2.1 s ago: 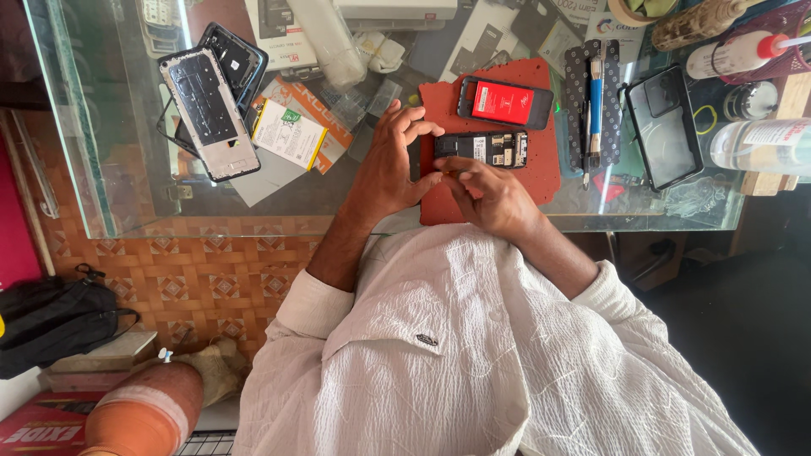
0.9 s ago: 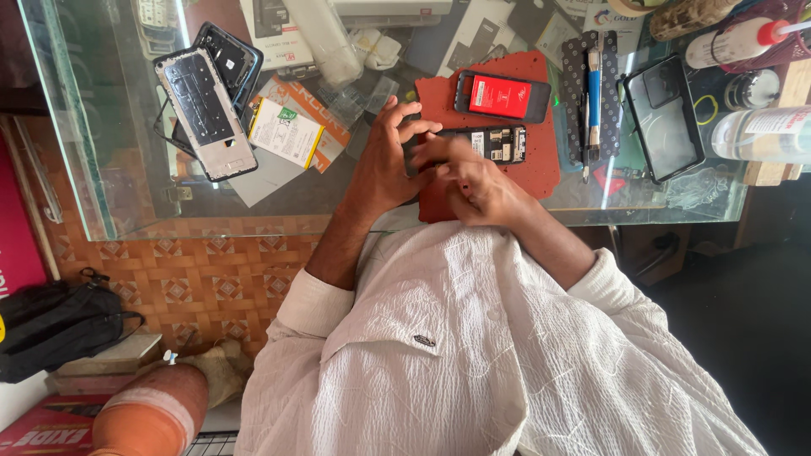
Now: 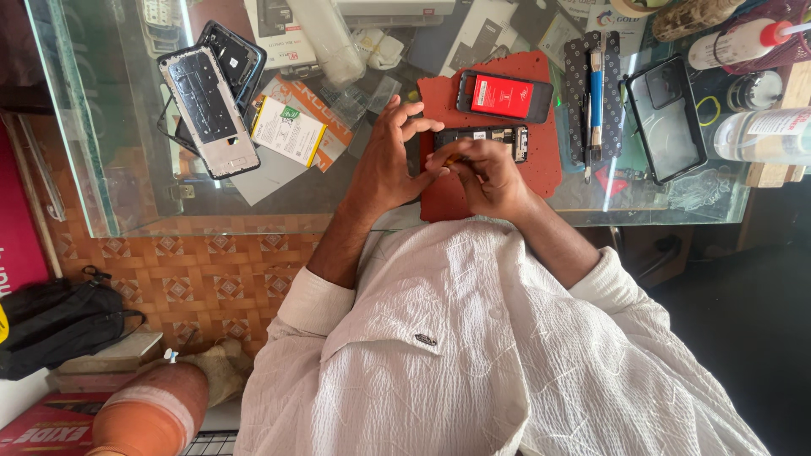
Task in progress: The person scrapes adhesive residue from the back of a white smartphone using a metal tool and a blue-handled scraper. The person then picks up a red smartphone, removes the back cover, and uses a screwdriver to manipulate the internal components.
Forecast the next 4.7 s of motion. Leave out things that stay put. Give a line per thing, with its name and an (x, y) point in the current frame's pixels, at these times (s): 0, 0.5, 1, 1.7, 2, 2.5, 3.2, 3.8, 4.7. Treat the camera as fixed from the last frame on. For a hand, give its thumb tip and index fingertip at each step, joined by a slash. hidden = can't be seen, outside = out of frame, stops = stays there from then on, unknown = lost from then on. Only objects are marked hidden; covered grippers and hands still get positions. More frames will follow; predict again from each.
small orange screwdriver: (457, 160) (466, 124) (459, 127) (451, 124) hidden hidden hidden (455, 122) (526, 113)
left hand: (445, 172)/(434, 124) (437, 156)/(434, 141) (439, 158)/(428, 155) (438, 156)/(431, 151) (436, 155)/(432, 150) (435, 156)/(430, 150) (434, 157)/(431, 149) (437, 156)/(431, 150) (440, 153)/(429, 149)
right hand: (455, 162)/(462, 144) (457, 140)/(494, 99) (446, 141)/(451, 116) (445, 126)/(448, 103) (441, 131)/(454, 105) (447, 144)/(444, 133) (438, 139)/(453, 114) (458, 131)/(467, 102) (510, 124)/(553, 97)

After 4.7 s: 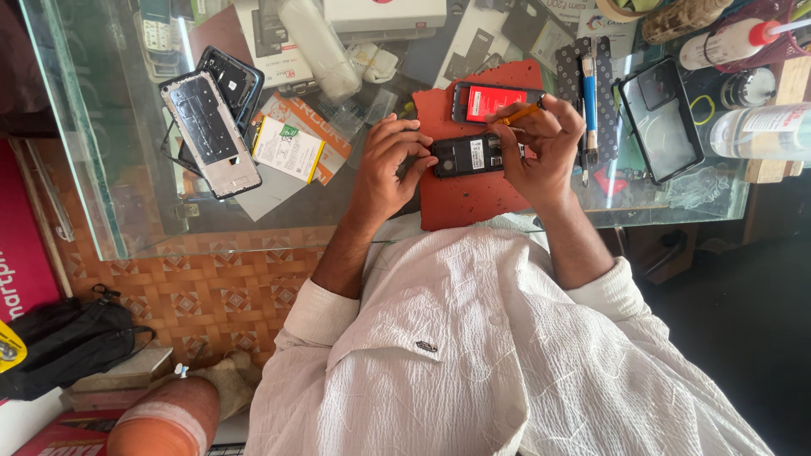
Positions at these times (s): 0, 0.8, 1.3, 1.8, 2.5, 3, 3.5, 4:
opened black phone body with white label: (479, 155) (476, 152) (476, 154) (476, 152) (475, 154) (487, 156) (507, 159) (504, 160)
small orange screwdriver: (518, 115) (506, 127) (505, 123) (505, 119) hidden hidden (536, 136) (515, 156)
left hand: (435, 158)/(425, 155) (438, 164)/(428, 163) (436, 164)/(427, 162) (436, 164)/(427, 162) (436, 164)/(427, 162) (436, 162)/(427, 161) (437, 162)/(426, 161) (485, 132)/(473, 125)
right hand: (503, 126)/(544, 98) (498, 133)/(511, 125) (492, 143)/(498, 135) (487, 127)/(513, 102) (499, 138)/(501, 112) (517, 148)/(513, 108) (527, 140)/(534, 137) (517, 147)/(514, 136)

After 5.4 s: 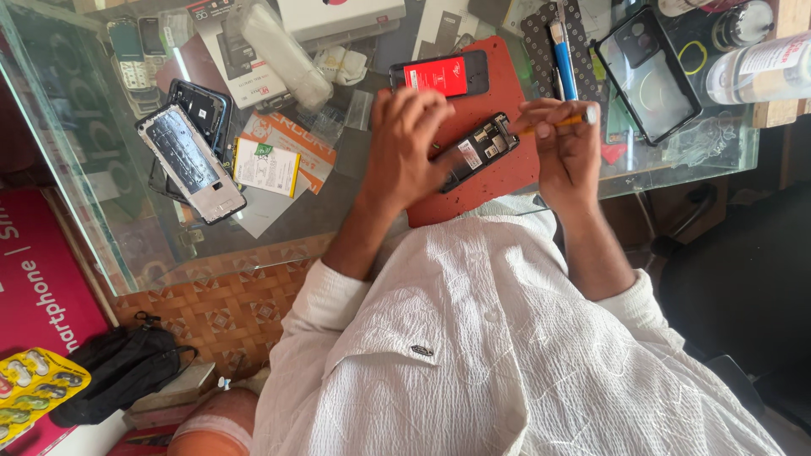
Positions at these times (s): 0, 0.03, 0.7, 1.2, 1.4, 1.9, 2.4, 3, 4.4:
small orange screwdriver: (561, 122) (561, 126) (517, 154) (506, 159) (504, 160) hidden hidden (497, 150) (495, 154)
left hand: (472, 153)/(448, 109) (478, 173)/(451, 122) (465, 171)/(457, 148) stops
right hand: (540, 122)/(549, 115) (542, 125)/(555, 118) (500, 160)/(535, 142) (496, 164)/(523, 150) (494, 165)/(521, 150) (481, 181)/(486, 185) (489, 177)/(479, 183) (485, 157)/(498, 144) (490, 167)/(502, 149)

